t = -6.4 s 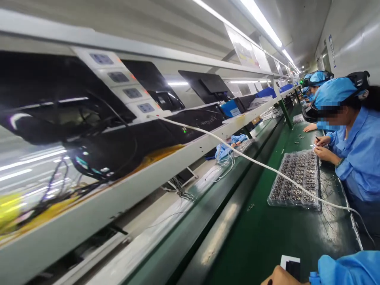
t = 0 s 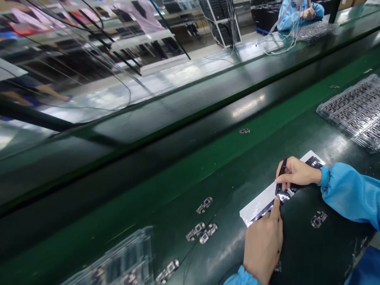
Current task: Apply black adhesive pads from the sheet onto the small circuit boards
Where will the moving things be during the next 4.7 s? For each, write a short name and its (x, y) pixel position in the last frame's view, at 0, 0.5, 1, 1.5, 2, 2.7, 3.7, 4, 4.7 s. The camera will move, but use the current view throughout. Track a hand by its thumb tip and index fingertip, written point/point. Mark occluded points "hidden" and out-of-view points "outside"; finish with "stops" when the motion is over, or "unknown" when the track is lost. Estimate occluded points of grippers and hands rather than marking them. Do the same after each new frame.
black tweezers: (281, 175) (281, 175) (282, 176) (282, 175) (292, 160) (284, 171) (281, 177) stops
small circuit board: hidden hidden hidden hidden (257, 204) (252, 205) (263, 194) stops
left hand: (276, 217)/(277, 198) (275, 217)/(278, 198) (276, 218)/(278, 198) (275, 218)/(278, 199) (264, 208)/(263, 197) (262, 205)/(255, 199) (272, 199)/(270, 190) (272, 199)/(270, 190) (272, 199)/(270, 196)
right hand: (273, 186)/(278, 180) (273, 186)/(278, 179) (273, 186)/(279, 180) (273, 185)/(279, 180) (283, 166)/(284, 167) (278, 171)/(280, 174) (270, 181)/(276, 181) (270, 183)/(275, 183) (270, 186)/(275, 185)

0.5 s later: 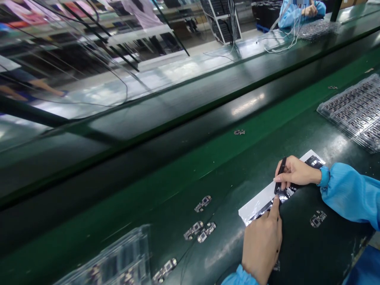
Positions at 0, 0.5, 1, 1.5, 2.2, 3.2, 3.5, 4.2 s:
black tweezers: (280, 174) (281, 175) (282, 174) (292, 159) (284, 171) (280, 176) stops
small circuit board: hidden hidden hidden (256, 203) (251, 204) (262, 193) stops
left hand: (274, 216)/(277, 197) (275, 217)/(277, 197) (274, 218)/(277, 198) (263, 207)/(262, 196) (261, 205)/(254, 198) (271, 198)/(269, 189) (272, 198)/(269, 190) (271, 198)/(270, 195)
right hand: (272, 185)/(278, 178) (273, 185)/(278, 179) (273, 184)/(279, 179) (283, 165)/(284, 166) (278, 170)/(280, 173) (270, 180)/(275, 180) (270, 182)/(275, 182) (270, 185)/(274, 184)

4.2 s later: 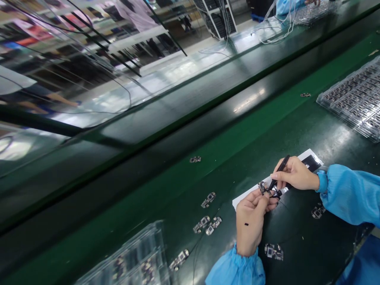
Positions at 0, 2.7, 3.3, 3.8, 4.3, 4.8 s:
black tweezers: (280, 171) (281, 155) (281, 166) (274, 169) stops
small circuit board: (264, 188) (138, 192) stops
right hand: (268, 180)/(274, 178) (271, 160)/(275, 160) (272, 172)/(278, 168) (264, 179)/(270, 174) stops

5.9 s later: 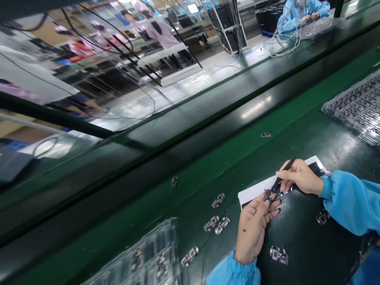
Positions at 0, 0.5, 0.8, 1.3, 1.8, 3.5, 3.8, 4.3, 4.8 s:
black tweezers: (283, 173) (283, 176) (282, 177) (281, 179) (280, 182) (281, 159) (291, 154) (280, 166) (280, 167)
small circuit board: (268, 196) (266, 193) (266, 193) (267, 192) (266, 194) hidden (127, 200) stops
small circuit board: (265, 135) (265, 135) (265, 135) (265, 135) (265, 135) (213, 143) (251, 184) hidden hidden
left hand: (273, 199)/(272, 193) (270, 198)/(269, 190) (270, 199)/(270, 190) (271, 198)/(269, 191) (271, 199)/(267, 194) (210, 145)/(212, 146) (240, 191)/(239, 192) (282, 207)/(283, 205) (281, 207)/(284, 201)
right hand: (275, 176)/(280, 176) (272, 182)/(278, 181) (270, 184)/(277, 183) (269, 186)/(276, 185) (270, 187)/(275, 189) (272, 163)/(276, 165) (277, 161)/(281, 161) (271, 172)/(277, 170) (270, 176)/(277, 171)

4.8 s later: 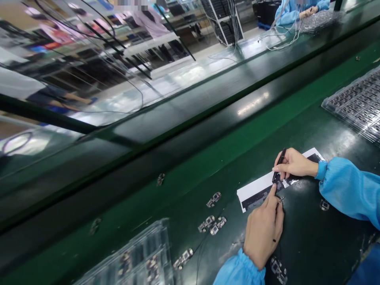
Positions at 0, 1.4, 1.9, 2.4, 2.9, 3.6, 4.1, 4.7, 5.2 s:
black tweezers: (279, 165) (281, 160) (238, 149) (240, 149) (239, 150) (239, 151) (248, 135) (283, 167) (281, 176)
small circuit board: hidden hidden hidden hidden hidden hidden (186, 187) (277, 195) (280, 194)
left hand: (280, 205)/(283, 200) (280, 208)/(283, 209) (239, 183)/(240, 184) (238, 183)/(239, 184) (238, 182)/(239, 185) (238, 183)/(240, 183) (231, 181)/(234, 183) (276, 198)/(274, 193) (277, 200)/(275, 192)
right hand: (269, 174)/(276, 168) (271, 166)/(278, 164) (230, 151)/(236, 155) (230, 152)/(236, 156) (231, 153)/(236, 157) (231, 153)/(235, 155) (237, 139)/(243, 142) (271, 168)/(279, 172) (269, 178)/(277, 180)

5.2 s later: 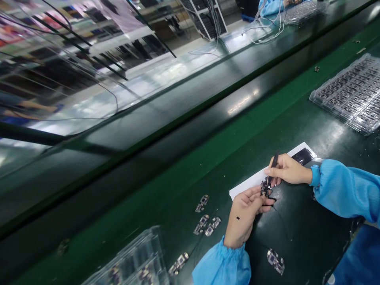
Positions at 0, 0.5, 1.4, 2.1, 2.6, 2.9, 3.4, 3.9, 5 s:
black tweezers: (272, 171) (272, 170) (289, 146) (289, 160) (274, 179) (275, 177) (274, 172) (339, 105) (338, 104)
white sheet of black adhesive pads: (273, 174) (273, 174) (273, 174) (273, 174) (273, 174) (273, 174) (275, 175) (295, 162) (324, 134)
small circuit board: (265, 188) (269, 184) (253, 175) (191, 146) (191, 146) (191, 146) (191, 146) (191, 146) hidden
small circuit board: (316, 68) (316, 68) (316, 68) (316, 68) (316, 68) (316, 68) (316, 68) (316, 68) (298, 85)
left hand: (270, 195)/(268, 188) (270, 195)/(269, 189) (247, 182)/(245, 178) (248, 175)/(238, 160) (279, 182)/(280, 164) (272, 183)/(272, 165) (270, 178)/(264, 165) (287, 162)/(284, 160) (272, 112)/(272, 111)
right hand: (260, 174)/(269, 175) (261, 176)/(268, 177) (276, 147)/(277, 152) (280, 167)/(278, 166) (266, 182)/(266, 184) (264, 182)/(267, 182) (266, 175)/(269, 175) (331, 98)/(324, 108) (333, 99)/(326, 109)

